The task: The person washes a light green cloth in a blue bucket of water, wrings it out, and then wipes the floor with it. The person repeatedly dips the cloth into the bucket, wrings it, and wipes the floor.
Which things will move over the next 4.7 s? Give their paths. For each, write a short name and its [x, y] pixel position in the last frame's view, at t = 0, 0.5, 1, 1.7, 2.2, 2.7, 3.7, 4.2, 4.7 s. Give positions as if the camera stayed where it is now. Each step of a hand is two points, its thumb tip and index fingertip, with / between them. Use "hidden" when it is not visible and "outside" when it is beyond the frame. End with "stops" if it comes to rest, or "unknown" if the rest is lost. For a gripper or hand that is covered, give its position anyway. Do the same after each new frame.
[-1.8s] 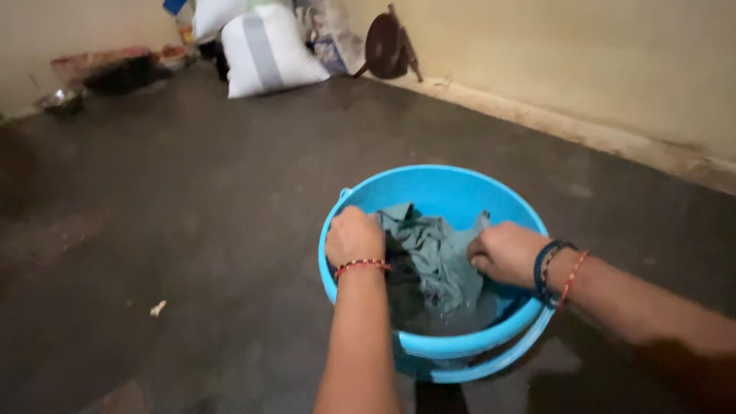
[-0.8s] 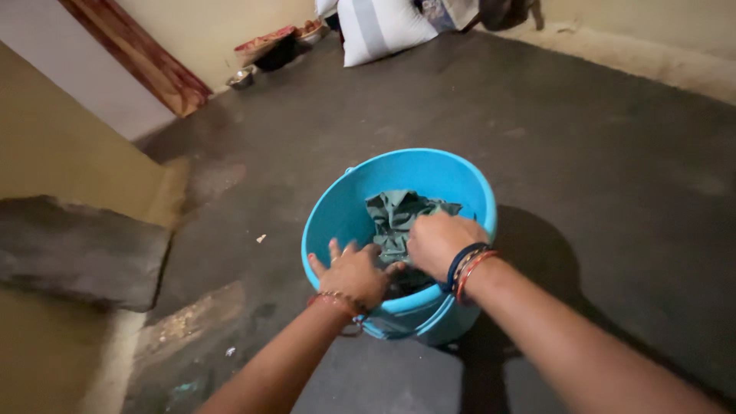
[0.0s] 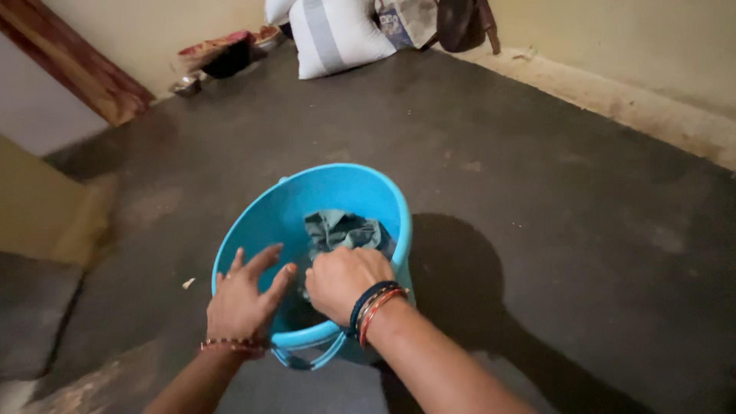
blue plastic bucket: [313, 260] [291, 202] [300, 198] [280, 195] [254, 204] [252, 206] [238, 193] [225, 189] [244, 185]
light green cloth: [343, 239] [295, 198] [301, 191] [285, 195] [268, 206] [265, 205] [252, 195] [248, 188] [254, 184]
left hand: [293, 268]/[278, 249] [292, 205]/[280, 207] [288, 195]/[264, 191] [285, 209]/[276, 208] [263, 232]/[250, 228] [251, 245]/[242, 233] [236, 214]/[218, 181] [226, 195]/[204, 173] [229, 190]/[210, 174]
right hand: [311, 273]/[330, 287] [310, 195]/[330, 201] [326, 176]/[341, 179] [302, 174]/[315, 180] [273, 189]/[287, 200] [266, 200]/[286, 210] [266, 192]/[277, 194] [263, 177]/[263, 173] [269, 172]/[269, 172]

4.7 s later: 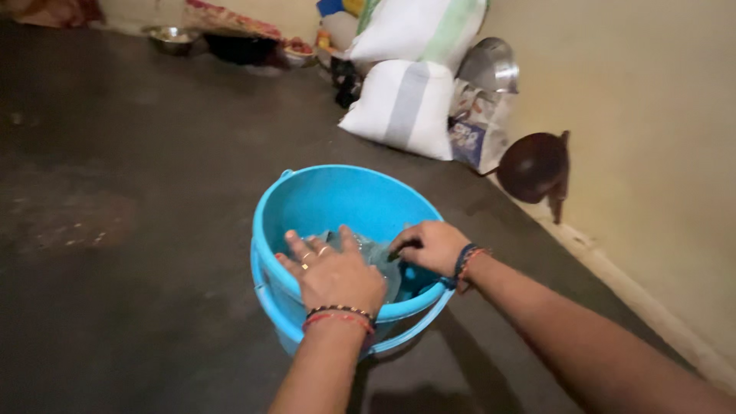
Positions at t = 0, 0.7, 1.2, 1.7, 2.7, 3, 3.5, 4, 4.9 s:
blue plastic bucket: [354, 253] [340, 252] [344, 235] [343, 229] [314, 193] [296, 191] [282, 189] [271, 183] [294, 167]
light green cloth: [370, 259] [347, 252] [347, 250] [339, 242] [318, 210] [311, 208] [298, 199] [287, 201] [292, 187]
left hand: [368, 268]/[338, 228] [361, 264]/[328, 232] [364, 260]/[321, 222] [339, 254]/[311, 219] [299, 200]/[277, 178] [300, 192]/[270, 178] [317, 200]/[281, 174] [287, 202]/[254, 175] [255, 202]/[239, 175]
right hand: [404, 258]/[393, 253] [375, 245]/[366, 243] [372, 251]/[371, 251] [361, 245]/[363, 251] [334, 206]/[334, 211] [334, 196]/[326, 198] [322, 182]/[311, 180] [300, 173]/[289, 176] [309, 171]/[300, 176]

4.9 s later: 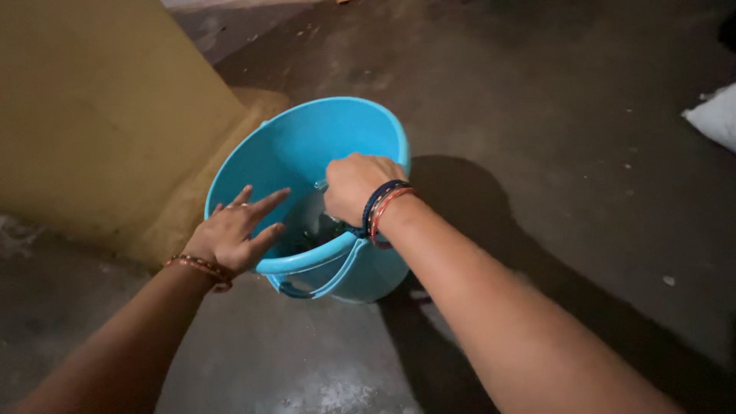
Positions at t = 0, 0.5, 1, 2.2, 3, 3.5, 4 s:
blue plastic bucket: [313, 195] [271, 203] [140, 186] [179, 82] [156, 48] stops
light green cloth: [313, 221] [306, 208] [320, 194] [341, 160] [328, 163] [303, 160] hidden
left hand: [281, 231]/[285, 190] [275, 215]/[284, 175] [279, 196]/[284, 162] [306, 157]/[295, 138] [269, 156]/[261, 138] [279, 180]/[264, 140] [306, 168]/[283, 144]
right hand: [341, 197]/[343, 197] [328, 189]/[338, 193] [329, 181]/[341, 179] [358, 157]/[363, 152] [318, 150]/[320, 144] [296, 130]/[282, 125] [334, 188]/[331, 178]

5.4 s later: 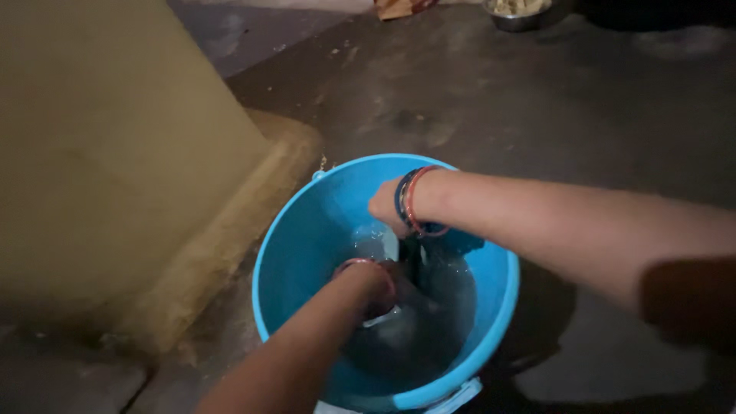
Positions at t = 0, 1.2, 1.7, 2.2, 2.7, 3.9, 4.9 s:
light green cloth: [397, 255] [338, 194] [363, 150] [360, 216] [336, 162] [321, 183] [319, 220]
left hand: [419, 319]/[385, 272] [386, 246]/[367, 211] [368, 232]/[366, 233] [338, 196]/[317, 156] [284, 172]/[245, 104] [260, 177]/[278, 161] [259, 198]/[285, 178]
right hand: [410, 231]/[398, 222] [320, 144]/[304, 128] outside [423, 253]/[377, 202] [380, 216]/[370, 192] [409, 176]/[381, 165] [359, 173]/[338, 189]

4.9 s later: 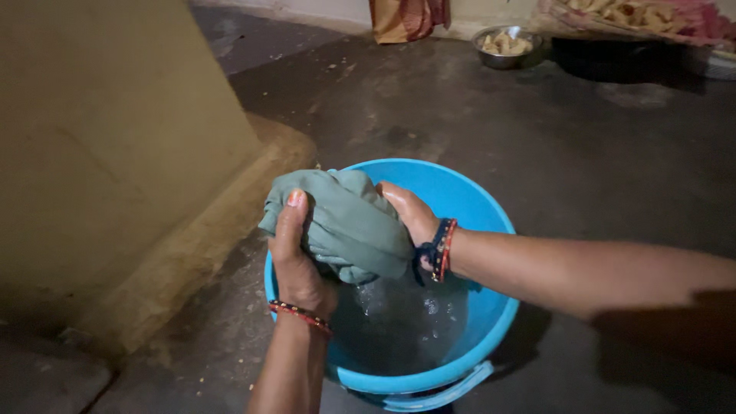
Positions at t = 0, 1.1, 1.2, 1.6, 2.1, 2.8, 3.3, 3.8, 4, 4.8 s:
light green cloth: [339, 224] [340, 236] [344, 241] [342, 251] [322, 228] [324, 243] [338, 247] [338, 239] [334, 231] [339, 242]
left hand: [295, 197]/[315, 182] [261, 205]/[324, 191] [264, 207]/[328, 193] [279, 206]/[333, 196] [226, 209]/[283, 181] [245, 228]/[298, 202] [276, 222]/[315, 204] [263, 220]/[305, 203] [256, 211]/[303, 192] [277, 218]/[316, 203]
right hand: [375, 184]/[352, 198] [356, 191]/[359, 198] [360, 195]/[359, 200] [355, 209]/[371, 222] [369, 168]/[339, 201] [341, 193]/[348, 206] [349, 201]/[354, 212] [341, 189]/[337, 200] [341, 166]/[326, 176] [344, 195]/[348, 206]

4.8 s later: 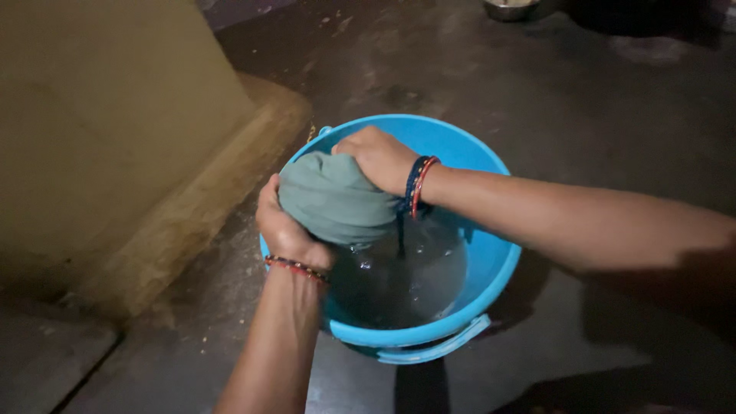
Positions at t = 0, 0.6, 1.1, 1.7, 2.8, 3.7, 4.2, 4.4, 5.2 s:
light green cloth: [336, 198] [322, 186] [334, 141] [475, 27] [521, 158] [503, 172] [506, 193] [501, 185] [484, 179]
left hand: [274, 176]/[311, 160] [222, 203]/[271, 176] [235, 153]/[259, 146] [448, 5]/[439, 7] [477, 138]/[469, 101] [504, 148]/[504, 109] [495, 148]/[498, 99] [472, 143]/[476, 101] [497, 114]/[500, 60]
right hand: [338, 151]/[342, 162] [343, 138]/[350, 152] [366, 73]/[369, 98] outside [538, 143]/[540, 124] [525, 157]/[531, 143] [525, 175]/[531, 162] [522, 168]/[527, 160] [486, 167]/[489, 148]

